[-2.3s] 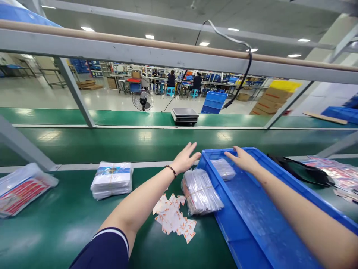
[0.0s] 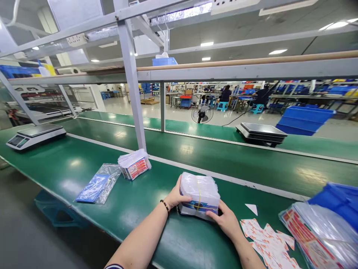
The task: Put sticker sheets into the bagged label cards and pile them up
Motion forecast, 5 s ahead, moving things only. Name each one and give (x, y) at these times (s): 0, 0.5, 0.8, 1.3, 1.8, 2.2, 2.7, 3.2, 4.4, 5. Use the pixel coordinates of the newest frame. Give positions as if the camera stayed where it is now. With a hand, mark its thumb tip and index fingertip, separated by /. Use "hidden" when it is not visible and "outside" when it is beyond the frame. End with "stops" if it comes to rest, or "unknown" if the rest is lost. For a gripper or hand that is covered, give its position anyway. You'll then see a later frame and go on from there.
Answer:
stack of bagged red and blue label cards: (199, 196) (200, 206) (195, 209) (197, 218) (202, 221) (202, 222) (206, 224) (203, 222) (200, 222) (197, 214)
yellow rubber band: (199, 200) (198, 206) (195, 210) (205, 231) (216, 255) (189, 263) outside (209, 251) hidden hidden
yellow rubber band: hidden hidden hidden hidden hidden hidden (205, 237) hidden hidden (201, 184)
left hand: (190, 199)/(183, 174) (192, 201)/(187, 189) (184, 202)/(181, 192) (190, 232)/(190, 223) (189, 230)/(189, 220) (191, 237)/(194, 221) (193, 218)/(194, 206) (209, 215)/(201, 196) (196, 253)/(190, 206) (190, 209)/(174, 187)

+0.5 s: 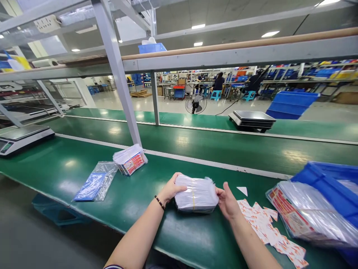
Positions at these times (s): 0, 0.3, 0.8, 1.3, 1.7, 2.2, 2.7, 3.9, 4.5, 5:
stack of bagged red and blue label cards: (196, 194) (192, 197) (193, 205) (198, 208) (198, 209) (202, 210) (200, 208) (196, 208) (194, 202) (209, 214)
yellow rubber band: (194, 195) (191, 198) (201, 216) (211, 235) (187, 245) (230, 249) (205, 233) hidden hidden hidden
yellow rubber band: hidden hidden hidden hidden hidden (201, 221) hidden hidden (197, 174) (214, 177)
left hand: (188, 190)/(184, 179) (181, 192)/(178, 183) (188, 218)/(187, 210) (187, 216)/(186, 208) (189, 222)/(191, 208) (190, 206)/(190, 195) (204, 201)/(197, 184) (194, 235)/(187, 195) (187, 197)/(171, 179) (191, 195)/(183, 182)

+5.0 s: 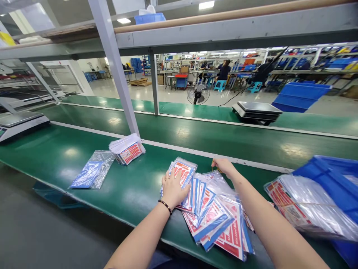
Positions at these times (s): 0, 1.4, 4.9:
stack of bagged red and blue label cards: (206, 203) (218, 201) (218, 201)
yellow rubber band: (213, 167) (225, 171) (225, 171)
left hand: (189, 185)/(180, 171) (182, 183)/(175, 171) (199, 233)/(202, 233)
right hand: (212, 160)/(213, 166) (271, 223)/(269, 220) (207, 236)/(200, 235)

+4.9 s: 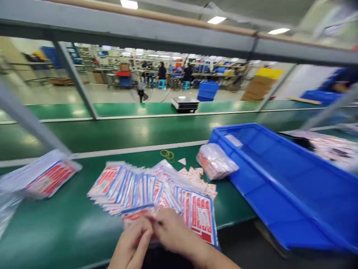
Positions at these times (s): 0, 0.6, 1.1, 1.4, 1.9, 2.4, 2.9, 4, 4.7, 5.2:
bagged red and blue label card: (140, 216) (156, 208) (153, 209) (150, 205) (145, 193) (150, 216) (144, 221) (35, 222) (30, 228) (30, 228)
bagged red and blue label card: hidden hidden hidden hidden hidden hidden hidden (106, 175) (121, 175) (199, 213)
left hand: (143, 228)/(148, 225) (131, 206)/(142, 211) (137, 208)/(139, 217) (132, 203)/(135, 210) (131, 201)/(138, 199) (136, 208)/(136, 201) (135, 207)/(136, 208) (46, 188)/(45, 181) (108, 163)/(106, 166) (116, 175)/(113, 172)
right hand: (152, 225)/(147, 228) (161, 211)/(158, 205) (159, 217)/(154, 207) (163, 215)/(161, 203) (182, 177)/(182, 169) (156, 207)/(162, 212) (152, 206)/(152, 207) (121, 161)/(121, 159) (133, 163)/(136, 164) (205, 190)/(206, 192)

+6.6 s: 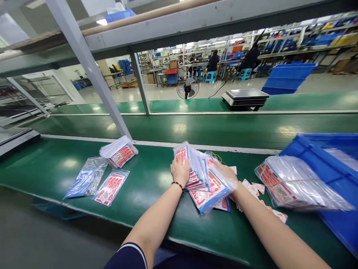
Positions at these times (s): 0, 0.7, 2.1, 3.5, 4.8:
stack of bagged red and blue label cards: (202, 176) (212, 174) stops
bagged red and blue label card: hidden (212, 174) (168, 209) (182, 194) (167, 191)
left hand: (186, 161)/(180, 155) (173, 171)/(174, 167) (175, 198)/(173, 206) (175, 194)/(175, 196) (167, 194)/(167, 194)
right hand: (215, 167)/(214, 163) (231, 154)/(231, 164) (184, 201)/(184, 199) (189, 198)/(185, 186) (222, 188)/(223, 190)

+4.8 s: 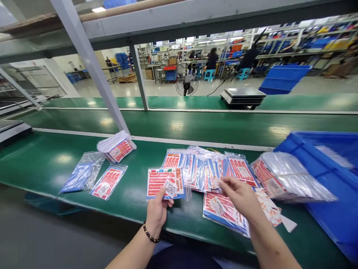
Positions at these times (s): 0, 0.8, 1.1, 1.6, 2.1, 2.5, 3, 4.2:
bagged red and blue label card: (166, 184) (181, 183) (181, 193) (179, 190) (174, 198) (171, 198) (173, 202) (121, 180)
left hand: (167, 186)/(166, 187) (185, 216)/(188, 221) (164, 183)/(165, 181) (168, 187)/(167, 191) (171, 189)/(170, 190) (166, 187)/(166, 189) (172, 194)/(171, 195) (218, 239)/(221, 218)
right hand: (220, 181)/(220, 182) (190, 182)/(188, 181) (190, 187)/(189, 185) (191, 193)/(190, 186) (180, 197)/(180, 191) (178, 197)/(178, 192) (179, 196)/(179, 200) (257, 224)/(259, 234)

